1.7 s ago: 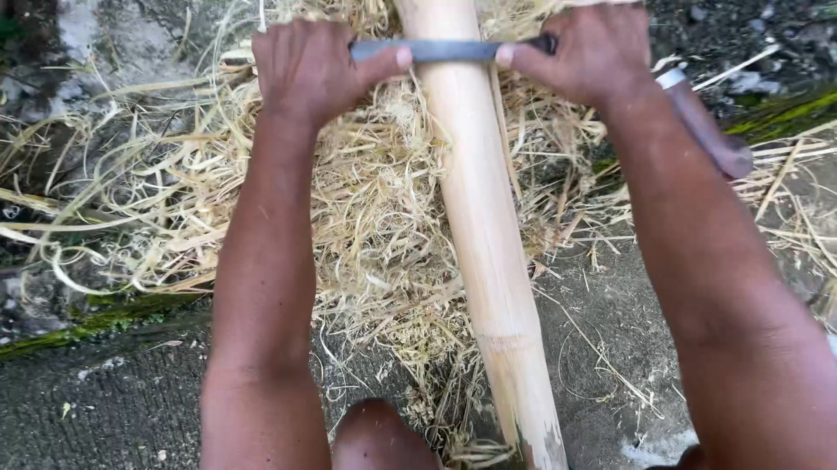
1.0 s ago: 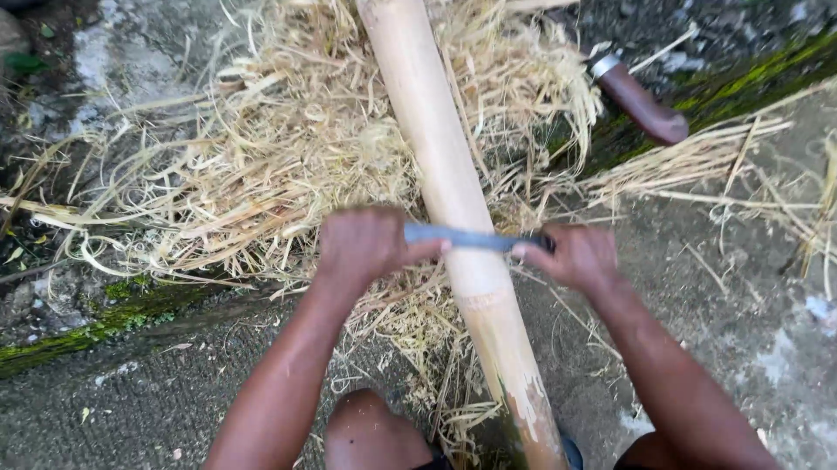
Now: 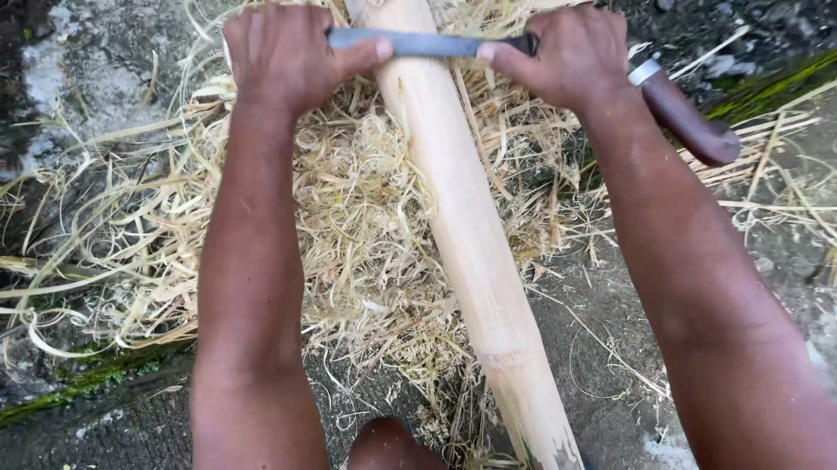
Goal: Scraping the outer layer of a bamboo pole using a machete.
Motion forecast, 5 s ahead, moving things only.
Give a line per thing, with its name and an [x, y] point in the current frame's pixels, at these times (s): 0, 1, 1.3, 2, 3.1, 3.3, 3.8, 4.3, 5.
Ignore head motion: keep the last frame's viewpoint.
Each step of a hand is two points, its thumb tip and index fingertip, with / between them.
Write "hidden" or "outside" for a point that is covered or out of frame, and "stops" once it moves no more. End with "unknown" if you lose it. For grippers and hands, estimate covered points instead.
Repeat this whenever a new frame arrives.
long steel machete with dark handle: [445, 46] [476, 207] [431, 46] [461, 235] [369, 126] [377, 224] [381, 200] [394, 217] [405, 224]
scraped bamboo pole: [468, 228] [468, 228] [468, 228] [468, 228] [388, 259] [402, 262] [412, 263] [408, 258] [421, 252]
left hand: [396, 57]/[331, 39] [418, 225]/[359, 226] [361, 78]/[293, 84] [431, 279]/[372, 251] [450, 326]/[384, 334] [470, 333]/[388, 337] [484, 329]/[406, 336] [489, 342]/[405, 341] [480, 366]/[400, 351]
right hand: [487, 57]/[539, 45] [506, 231]/[553, 216] unknown

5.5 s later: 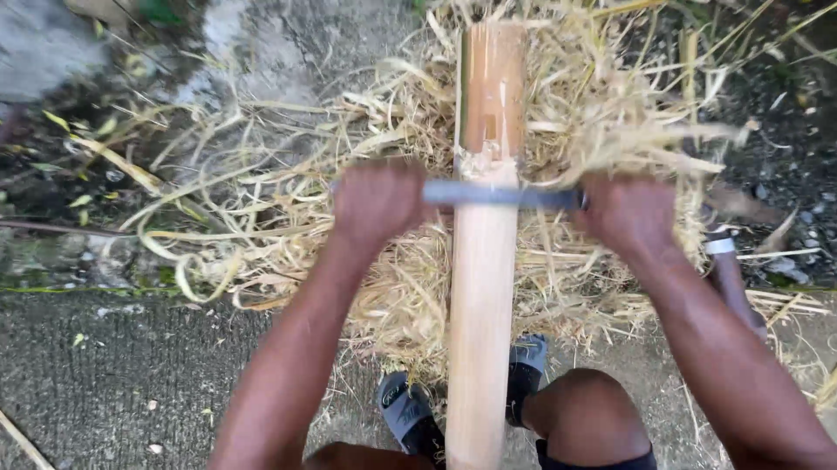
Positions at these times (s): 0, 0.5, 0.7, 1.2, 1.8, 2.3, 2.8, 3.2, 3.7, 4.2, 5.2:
long steel machete with dark handle: [507, 196] [506, 191] [505, 121] [496, 158] [512, 43] [494, 182] [484, 264] [488, 267] [490, 269] [488, 276] [510, 170]
left hand: [430, 179]/[403, 185] [418, 159]/[400, 188] [412, 112]/[399, 133] [410, 134]/[390, 160] [408, 21]/[409, 10] [410, 173]/[394, 181] [403, 271]/[396, 265] [408, 274]/[396, 273] [408, 277]/[398, 277] [413, 280]/[401, 280] [415, 152]/[406, 171]
right hand: [575, 185]/[589, 189] [580, 175]/[594, 193] [588, 123]/[598, 150] [584, 161]/[593, 180] [608, 55]/[607, 62] [557, 187]/[582, 199] [552, 272]/[561, 272] [551, 274]/[565, 280] [556, 277]/[563, 278] [545, 278]/[566, 290] [589, 148]/[597, 175]

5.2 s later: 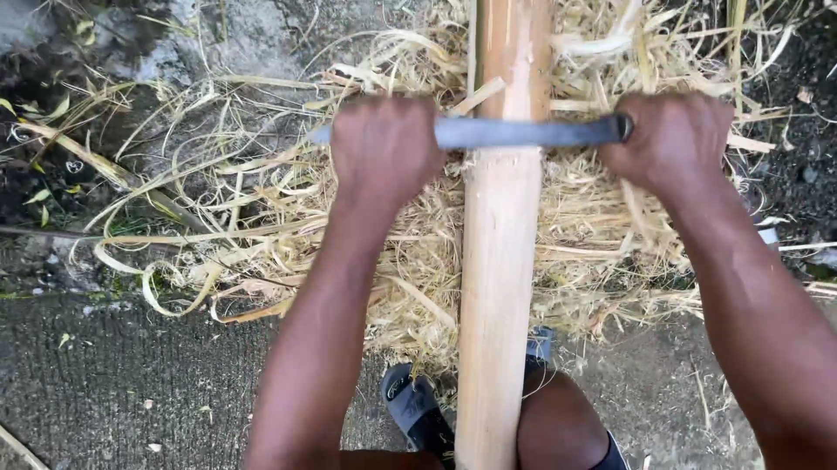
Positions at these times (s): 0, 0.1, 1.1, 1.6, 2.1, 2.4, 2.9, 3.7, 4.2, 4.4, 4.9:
long steel machete with dark handle: [530, 133] [534, 175] [550, 161] [547, 121] [537, 129] [531, 186] [533, 198] outside [554, 39] outside [538, 57]
left hand: [424, 110]/[413, 133] [427, 158]/[417, 181] [427, 196]/[415, 202] [416, 156]/[411, 168] [408, 192]/[404, 201] [415, 220]/[407, 237] [408, 229]/[409, 236] [411, 55]/[405, 70] [413, 86]/[409, 95] [398, 46]/[395, 64] [401, 107]/[395, 115]
right hand: [617, 110]/[624, 141] [614, 146]/[627, 168] [593, 110]/[645, 131] [590, 135]/[610, 135] [591, 115]/[603, 115] [581, 141]/[592, 144] [583, 136]/[597, 144] outside [626, 7]/[628, 10] outside [601, 42]/[607, 25]

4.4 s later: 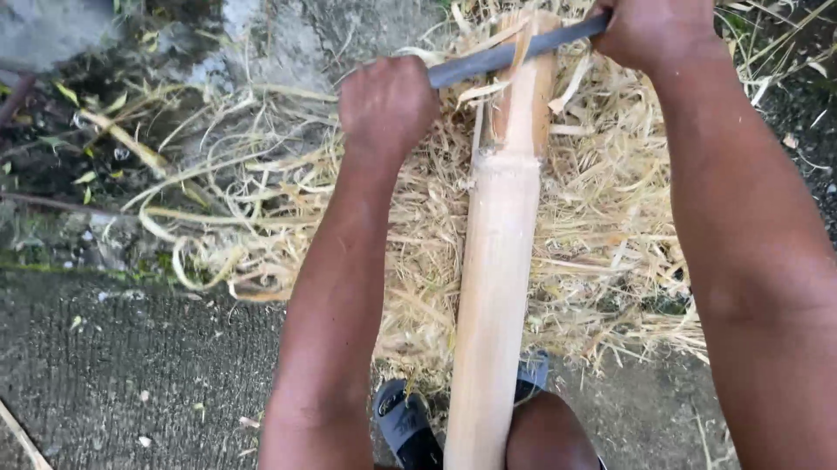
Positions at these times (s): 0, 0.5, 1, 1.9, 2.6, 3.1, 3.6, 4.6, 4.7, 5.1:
long steel machete with dark handle: [539, 44] [528, 102] [530, 210] [519, 232] [531, 230] [542, 164] [521, 193] [508, 191] [511, 232] [528, 176]
left hand: [414, 88]/[410, 102] [414, 136]/[408, 143] [417, 227]/[408, 239] [410, 247]/[404, 253] [428, 239]/[415, 267] [435, 205]/[418, 211] [419, 180]/[412, 201] [399, 202]/[394, 228] [414, 232]/[403, 259] [425, 184]/[421, 191]
right hand: [604, 38]/[604, 32] [580, 93]/[585, 80] [580, 178]/[586, 184] [563, 189]/[576, 195] [567, 190]/[593, 201] [575, 171]/[594, 177] [564, 137]/[587, 149] [554, 138]/[564, 164] [556, 189]/[564, 211] [573, 154]/[583, 165]

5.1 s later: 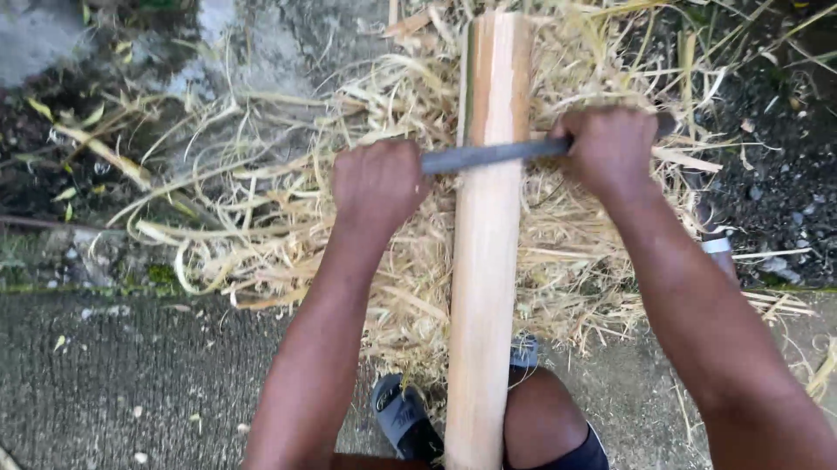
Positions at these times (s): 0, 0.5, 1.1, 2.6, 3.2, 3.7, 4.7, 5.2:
long steel machete with dark handle: [513, 151] [502, 229] [530, 70] [518, 38] [522, 237] [519, 219] [522, 151] [522, 244]
left hand: [412, 162]/[407, 170] [418, 209]/[393, 241] [423, 70]/[415, 80] [419, 37]/[411, 36] [427, 261]/[415, 271] [421, 238]/[411, 253] [415, 137]/[404, 156] [419, 237]/[411, 253]
right hand: [555, 130]/[565, 140] [539, 179]/[558, 199] [596, 43]/[596, 59] [592, 27]/[592, 33] [557, 197]/[567, 211] [553, 173]/[565, 188] [586, 102]/[590, 109] [567, 202]/[577, 221]

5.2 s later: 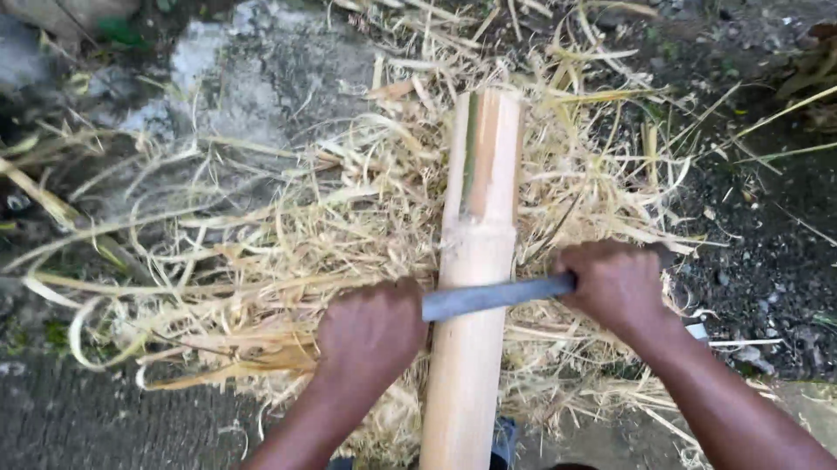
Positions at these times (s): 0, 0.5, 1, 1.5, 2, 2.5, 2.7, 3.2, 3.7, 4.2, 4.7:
long steel machete with dark handle: [513, 292] [526, 213] [532, 200] [514, 230] [511, 261] [524, 233] [532, 242] [536, 222] [526, 310] [489, 309] [547, 258]
scraped bamboo pole: [467, 342] [467, 342] [467, 342] [467, 342] [467, 342] [467, 342] [467, 342] [496, 361] [500, 376] [501, 368] [511, 359]
left hand: [407, 283]/[397, 299] [397, 251]/[390, 267] [420, 237]/[402, 244] [403, 230]/[399, 241] [402, 231]/[394, 247] [434, 250]/[400, 235] [433, 239]/[411, 221] [612, 467]/[590, 460] [602, 457]/[578, 451] [605, 455]/[582, 451] [614, 455]/[588, 444]
right hand: [556, 249]/[565, 267] [565, 204]/[576, 215] [570, 165]/[589, 182] [563, 200]/[574, 208] [559, 202]/[571, 216] [587, 222]/[610, 224] [598, 220]/[615, 227] [590, 262]/[612, 261] [613, 267]/[622, 267] [581, 275]/[600, 274] [611, 283]/[628, 284]

